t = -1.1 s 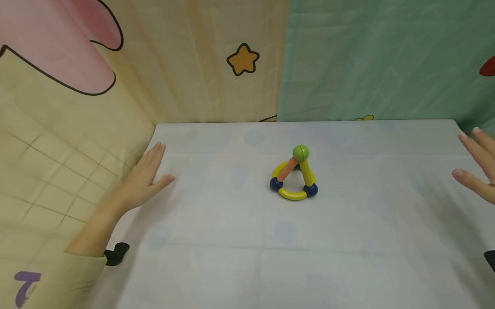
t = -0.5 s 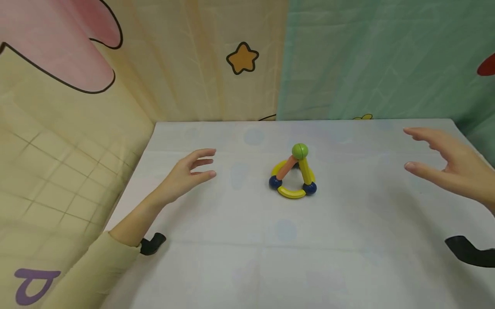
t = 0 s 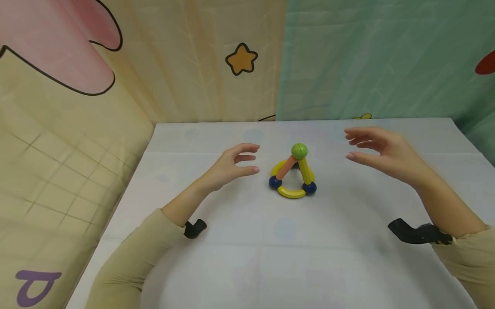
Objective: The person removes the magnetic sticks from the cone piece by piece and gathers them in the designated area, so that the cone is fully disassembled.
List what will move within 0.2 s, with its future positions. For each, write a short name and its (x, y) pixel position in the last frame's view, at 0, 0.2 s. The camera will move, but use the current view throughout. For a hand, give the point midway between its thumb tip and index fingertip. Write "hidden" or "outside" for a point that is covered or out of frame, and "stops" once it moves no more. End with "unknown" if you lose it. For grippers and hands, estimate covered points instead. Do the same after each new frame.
left hand: (257, 158) (273, 157)
right hand: (348, 145) (330, 146)

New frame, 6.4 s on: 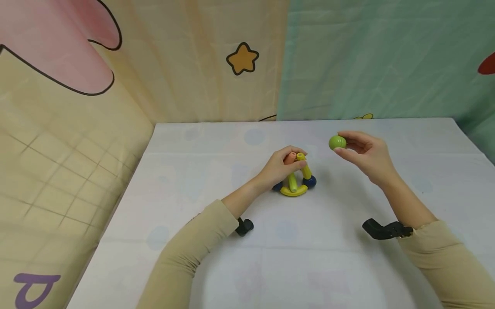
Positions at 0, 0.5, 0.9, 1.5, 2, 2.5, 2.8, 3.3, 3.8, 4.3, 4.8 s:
green magnetic ball: (337, 143) (351, 144) (346, 145) (343, 147) stops
right hand: (338, 143) (350, 144) (346, 144) (342, 145) (342, 144) (348, 139) (336, 147) (313, 160) (304, 173) stops

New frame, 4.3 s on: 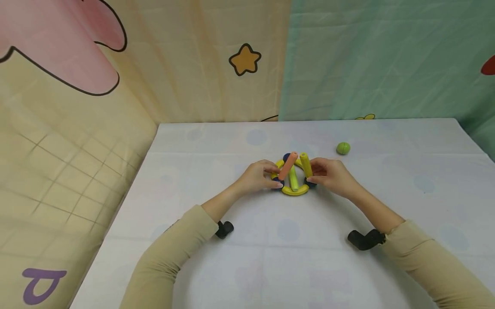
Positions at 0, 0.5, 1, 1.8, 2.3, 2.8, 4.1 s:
straight yellow magnetic stick: (306, 166) (308, 165) (316, 152) (335, 139) (340, 136) (337, 139) (325, 146)
right hand: (306, 175) (305, 172) (312, 164) (331, 150) (339, 147) (336, 148) (330, 154)

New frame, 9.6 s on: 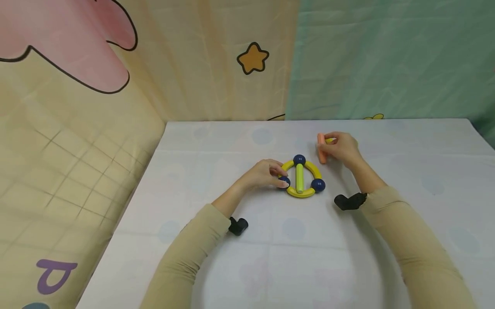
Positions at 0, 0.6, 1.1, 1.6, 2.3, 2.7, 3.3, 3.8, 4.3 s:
left hand: (286, 181) (287, 181) (287, 181) (287, 180) (288, 160) (301, 159) stops
right hand: (321, 142) (321, 141) (320, 140) (323, 143) (312, 164) (305, 168) (300, 168) stops

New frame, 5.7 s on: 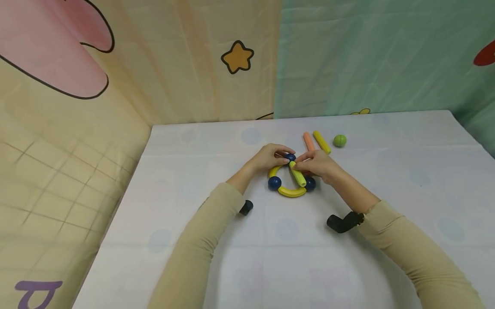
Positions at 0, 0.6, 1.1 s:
light green magnetic stick: (298, 174) (302, 170) (309, 163)
right hand: (293, 166) (297, 160) (305, 152)

